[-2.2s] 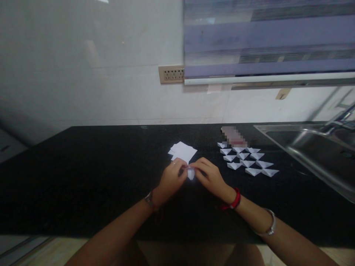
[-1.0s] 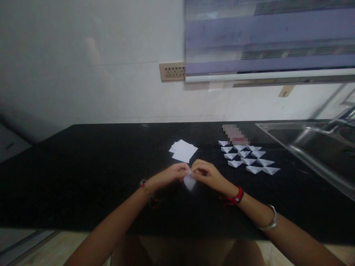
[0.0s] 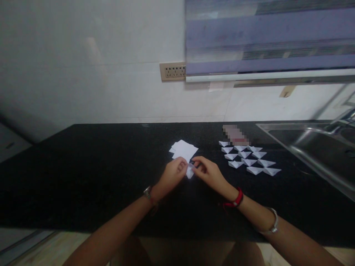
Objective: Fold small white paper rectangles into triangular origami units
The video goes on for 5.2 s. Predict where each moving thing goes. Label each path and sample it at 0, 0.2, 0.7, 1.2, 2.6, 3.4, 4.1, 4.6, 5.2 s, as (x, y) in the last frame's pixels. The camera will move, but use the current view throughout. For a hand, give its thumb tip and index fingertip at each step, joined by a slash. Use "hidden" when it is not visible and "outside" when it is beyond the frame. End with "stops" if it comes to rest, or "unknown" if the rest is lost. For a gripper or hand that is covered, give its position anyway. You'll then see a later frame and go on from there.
left hand: (188, 166)/(188, 168) (187, 169)/(183, 163) (188, 171)/(188, 168) (190, 171)/(193, 174) (191, 170)/(191, 171) (189, 172)/(189, 171) (188, 171)/(189, 173) (188, 169)/(187, 169) (191, 174)/(189, 168)
right hand: (193, 170)/(192, 163) (195, 166)/(193, 160) (193, 174)/(189, 172) (193, 174)/(190, 174) (195, 168)/(193, 168) (197, 172)/(194, 175) (196, 170)/(194, 167) stops

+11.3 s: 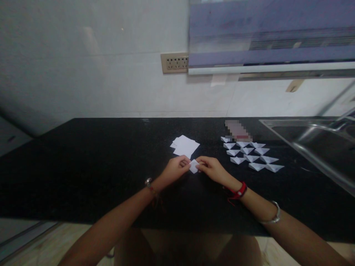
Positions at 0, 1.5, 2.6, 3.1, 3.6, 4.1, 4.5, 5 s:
left hand: (191, 166)/(191, 165) (188, 165)/(186, 169) (191, 166)/(191, 169) (194, 165)/(194, 168) (192, 167)/(190, 160) (192, 175)/(193, 173) (193, 172)/(192, 172) (190, 167)/(190, 169)
right hand: (197, 167)/(194, 166) (196, 167)/(192, 160) (197, 167)/(195, 170) (197, 163)/(197, 168) (197, 168)/(196, 157) (199, 175)/(196, 175) (200, 170)/(197, 173) (202, 168)/(201, 171)

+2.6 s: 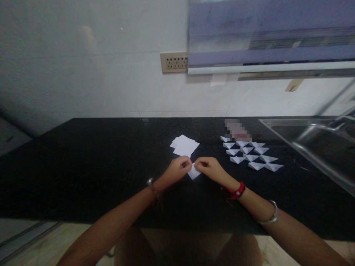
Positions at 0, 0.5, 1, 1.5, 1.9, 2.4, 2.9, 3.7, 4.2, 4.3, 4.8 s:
left hand: (191, 165)/(191, 168) (193, 165)/(194, 167) (191, 167)/(190, 159) (192, 175)/(192, 172) (193, 172)/(192, 172) (190, 167)/(190, 169) (190, 165)/(186, 165) (190, 165)/(192, 164) (186, 171)/(194, 169) stops
right hand: (196, 166)/(195, 170) (197, 163)/(197, 168) (197, 168)/(196, 157) (198, 174)/(195, 174) (199, 170)/(197, 173) (201, 167)/(200, 171) (201, 166)/(201, 169) (202, 167)/(199, 170) (203, 172)/(197, 171) stops

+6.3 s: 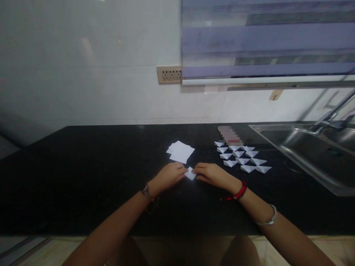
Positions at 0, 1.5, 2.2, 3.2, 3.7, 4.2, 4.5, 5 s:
right hand: (198, 177)/(193, 174) (195, 170)/(194, 171) (195, 172)/(194, 173) (196, 171)/(196, 173) (197, 171)/(196, 174) (196, 174)/(194, 176) (197, 176)/(194, 177) (197, 179)/(196, 180)

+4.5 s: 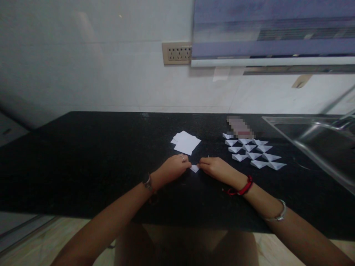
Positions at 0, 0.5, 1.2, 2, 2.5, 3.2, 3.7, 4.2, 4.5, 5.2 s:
small folded white paper: (195, 168) (194, 170) (194, 171) (194, 172) (195, 173) (195, 173) (195, 174) (195, 164) (194, 159) (196, 161)
left hand: (186, 166)/(188, 168) (189, 169)/(190, 168) (188, 169)/(190, 167) (189, 168)/(188, 171) (189, 172)/(190, 173) (187, 174)/(190, 176) (192, 172)/(192, 171) (192, 166)/(195, 162) (191, 162)/(195, 155) (196, 165)/(199, 161)
right hand: (203, 168)/(199, 169) (202, 172)/(201, 173) (201, 173)/(195, 170) (199, 172)/(195, 172) (201, 173)/(197, 174) (206, 176)/(201, 178) (200, 174)/(196, 173) (201, 164)/(199, 167) (199, 165)/(195, 156) (198, 164)/(194, 157)

